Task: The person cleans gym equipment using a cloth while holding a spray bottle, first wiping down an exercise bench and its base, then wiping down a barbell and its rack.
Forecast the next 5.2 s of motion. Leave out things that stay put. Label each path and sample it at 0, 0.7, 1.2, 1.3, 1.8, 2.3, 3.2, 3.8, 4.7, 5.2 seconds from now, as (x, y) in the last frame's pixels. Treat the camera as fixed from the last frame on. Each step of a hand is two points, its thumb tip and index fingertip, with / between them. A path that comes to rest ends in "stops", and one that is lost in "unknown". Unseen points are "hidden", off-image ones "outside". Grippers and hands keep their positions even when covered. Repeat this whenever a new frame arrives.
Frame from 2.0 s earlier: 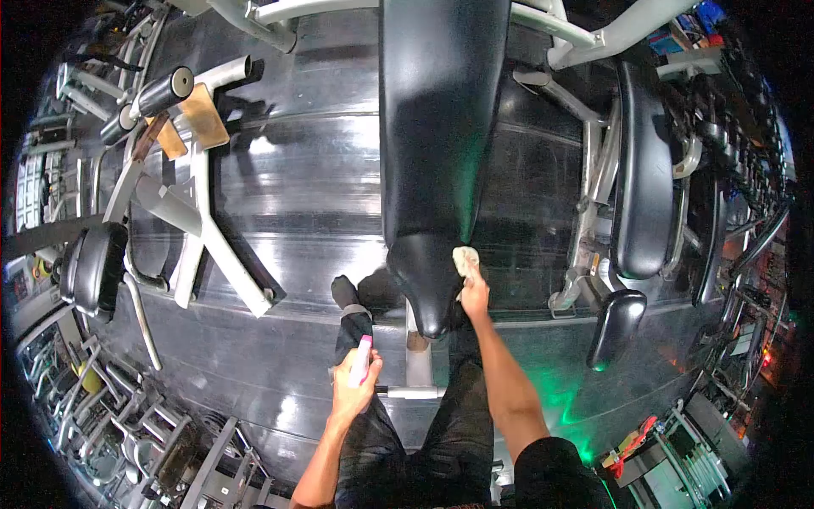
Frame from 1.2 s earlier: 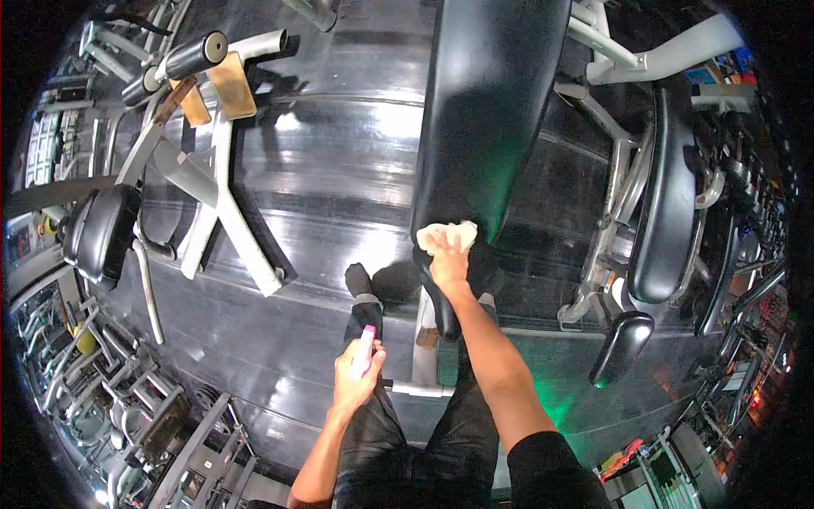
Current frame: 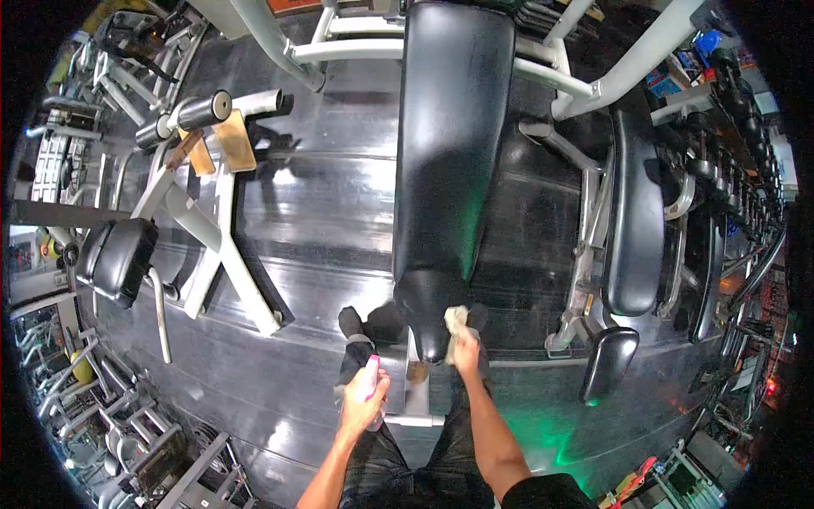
beige cleaning cloth: (457, 326) (485, 387) (471, 461) (470, 463) (491, 438) (479, 320) (413, 383) (393, 399) (414, 251) (391, 270)
spray bottle with pink nozzle: (369, 379) (270, 407) (190, 422) (190, 424) (201, 398) (199, 360) (301, 326) (330, 316) (303, 310) (304, 298)
left hand: (385, 379)/(382, 369) (294, 422)/(294, 404) (211, 439)/(202, 415) (208, 432)/(196, 415) (238, 432)/(208, 379) (221, 375)/(215, 351) (308, 340)/(311, 332) (333, 324)/(334, 318) (311, 317)/(312, 311) (312, 305)/(314, 299)
right hand: (462, 338)/(458, 321) (508, 406)/(518, 370) (493, 490)/(515, 458) (491, 491)/(514, 460) (509, 466)/(529, 429) (492, 344)/(516, 310) unknown

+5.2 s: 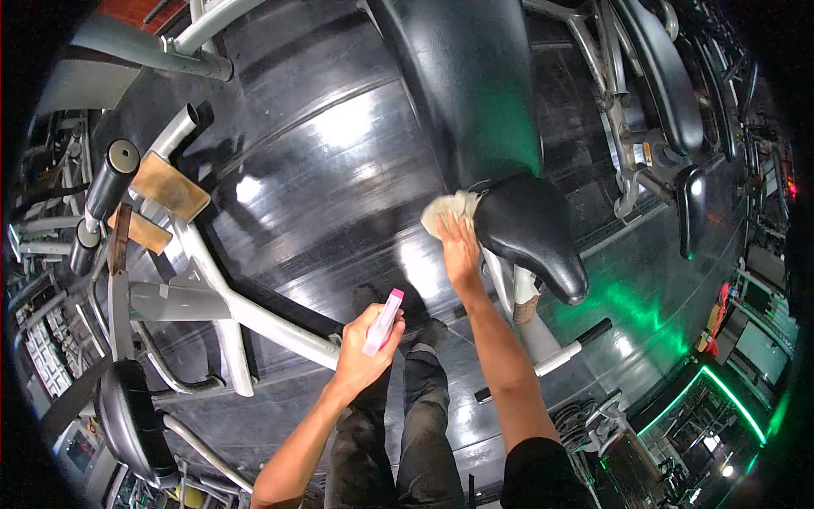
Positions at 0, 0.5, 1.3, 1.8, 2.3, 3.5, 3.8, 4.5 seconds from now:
beige cleaning cloth: (449, 213) (470, 253) (451, 249) (436, 217) (472, 142) (435, 259) (454, 87) (507, 75)
spray bottle with pink nozzle: (383, 323) (371, 337) (387, 349) (395, 346) (370, 331) (378, 328) (392, 317) (403, 304)
left hand: (401, 325)/(397, 315) (387, 337)/(384, 330) (404, 352)/(399, 344) (413, 349)/(410, 339) (388, 336)/(384, 326) (403, 324)/(398, 312) (421, 314)/(414, 299) (434, 300)/(426, 283)
right hand: (450, 239)/(443, 217) (501, 241)/(503, 233) (466, 232)/(461, 235) (449, 212)/(453, 211) (485, 136)/(490, 126) (455, 247)/(437, 238) (465, 132)/(438, 110) (516, 114)/(505, 89)

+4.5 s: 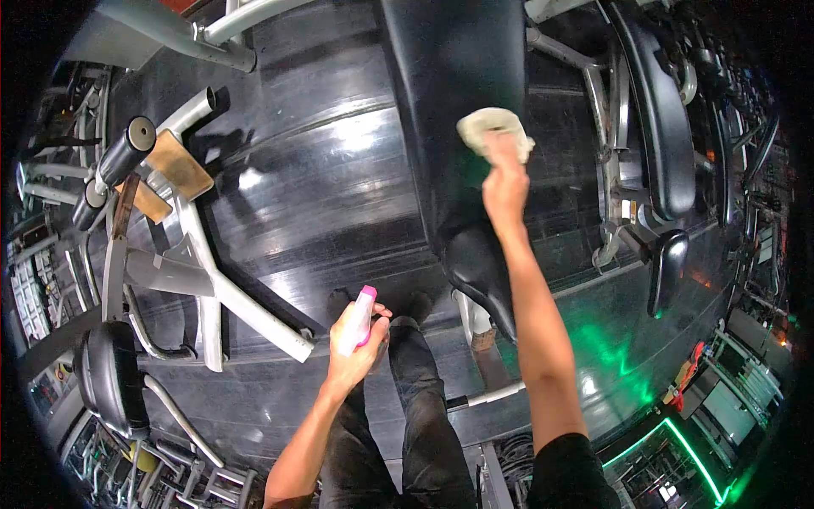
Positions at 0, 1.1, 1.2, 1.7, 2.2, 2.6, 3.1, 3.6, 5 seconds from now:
beige cleaning cloth: (493, 131) (489, 216) (491, 216) (557, 231) (500, 59) (491, 75) (513, 213) (515, 77) (502, 219)
spray bottle with pink nozzle: (359, 319) (414, 323) (410, 323) (420, 328) (432, 318) (411, 307) (412, 299) (429, 300) (419, 312)
left hand: (384, 321)/(380, 307) (436, 330)/(435, 317) (432, 330)/(431, 316) (441, 336)/(440, 323) (454, 325)/(453, 311) (437, 313)/(436, 299) (437, 307)/(437, 291) (450, 308)/(451, 295) (442, 319)/(442, 302)
right hand: (494, 169)/(489, 144) (495, 233)/(481, 222) (498, 232)/(483, 221) (567, 232)/(568, 224) (496, 77)/(509, 64) (475, 94)/(474, 53) (516, 225)/(510, 204) (510, 101)/(502, 66) (509, 228)/(504, 226)

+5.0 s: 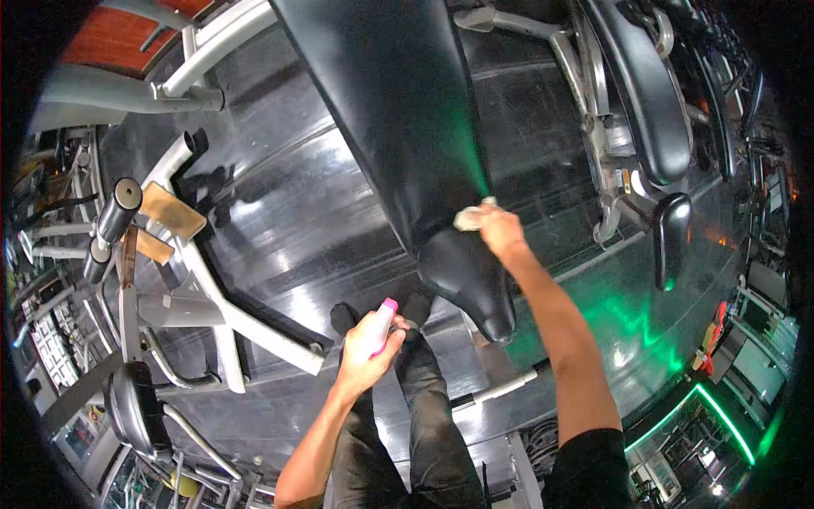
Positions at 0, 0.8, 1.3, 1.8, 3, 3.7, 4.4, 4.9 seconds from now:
beige cleaning cloth: (474, 215) (534, 279) (517, 493) outside (663, 472) (738, 373) (751, 253) (601, 178)
spray bottle with pink nozzle: (378, 328) (364, 433) outside outside outside (697, 470) (690, 428) (633, 342)
left hand: (401, 333)/(400, 316) (388, 437)/(385, 427) outside outside outside (705, 460)/(712, 452) (704, 412)/(694, 411) (648, 327)/(638, 317)
right hand: (483, 223)/(478, 221) (546, 284)/(553, 264) (533, 501)/(541, 484) outside (671, 473)/(673, 462) (747, 370)/(746, 358) (764, 232)/(753, 232) (606, 163)/(592, 151)

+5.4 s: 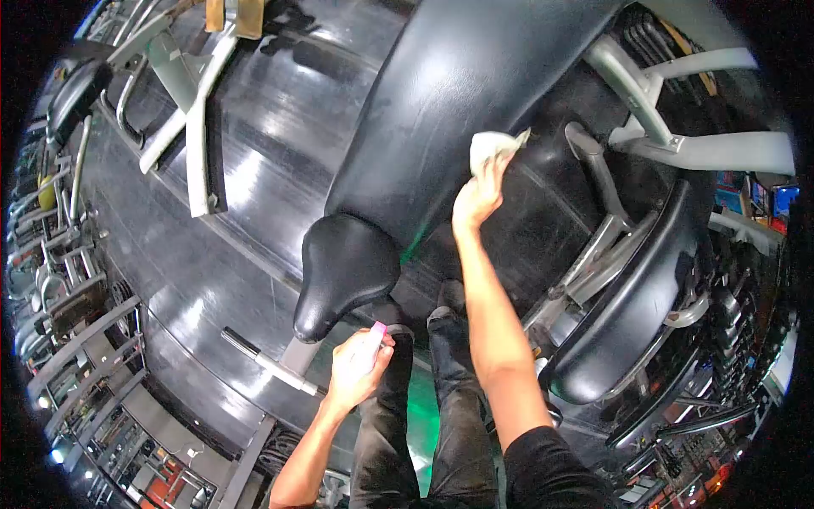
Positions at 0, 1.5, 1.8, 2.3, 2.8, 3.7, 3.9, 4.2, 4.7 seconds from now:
beige cleaning cloth: (495, 150) (382, 198) (395, 232) (488, 247) (514, 148) (414, 220) (406, 228) (423, 258) (437, 330)
spray bottle with pink nozzle: (369, 349) (345, 377) (338, 380) (337, 387) (352, 379) (356, 385) (353, 392) (344, 405) (335, 423)
left hand: (388, 351)/(388, 340) (365, 376)/(362, 367) (360, 377)/(357, 370) (359, 382)/(356, 376) (376, 376)/(374, 369) (377, 383)/(372, 371) (374, 388)/(367, 376) (366, 402)/(360, 392) (350, 424)/(348, 416)
right hand: (483, 170)/(492, 152) (385, 221)/(376, 203) (399, 250)/(392, 232) (500, 241)/(504, 227) (490, 165)/(496, 155) (399, 236)/(393, 221) (393, 248)/(387, 232) (420, 286)/(420, 270) (445, 354)/(448, 343)

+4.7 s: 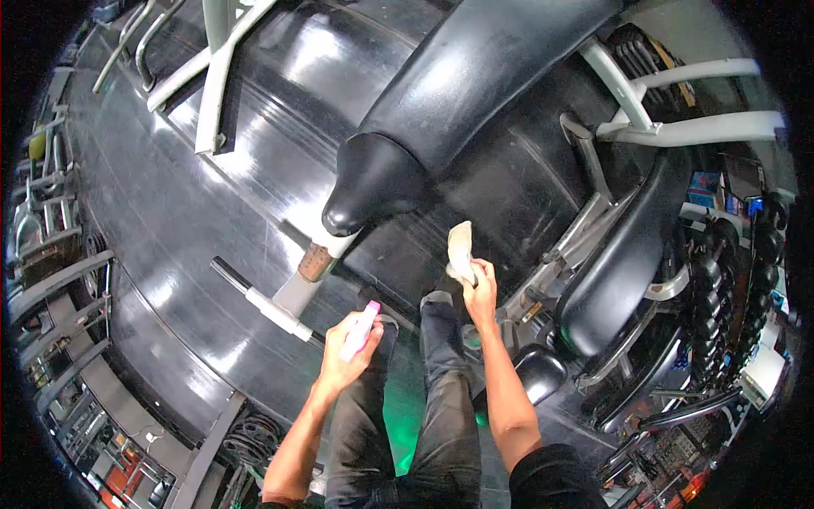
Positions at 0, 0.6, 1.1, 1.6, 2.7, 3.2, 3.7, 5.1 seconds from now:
beige cleaning cloth: (460, 251) (515, 334) (462, 437) (344, 503) (290, 462) (281, 427) (305, 440) (303, 442)
spray bottle with pink nozzle: (360, 331) (363, 356) (313, 439) (205, 442) (154, 363) (199, 331) (215, 331) (184, 373)
left hand: (379, 331)/(377, 320) (380, 361)/(378, 346) (335, 441)/(332, 427) (224, 455)/(218, 438) (172, 384)/(172, 360) (214, 354)/(207, 334) (226, 341)/(226, 332) (190, 380)/(190, 374)
right hand: (467, 277)/(471, 265) (564, 344)/(569, 322) (518, 422)/(488, 403) outside/(364, 490) (319, 480)/(317, 456) (306, 442)/(305, 421) (329, 455)/(328, 433) (327, 455)/(324, 434)

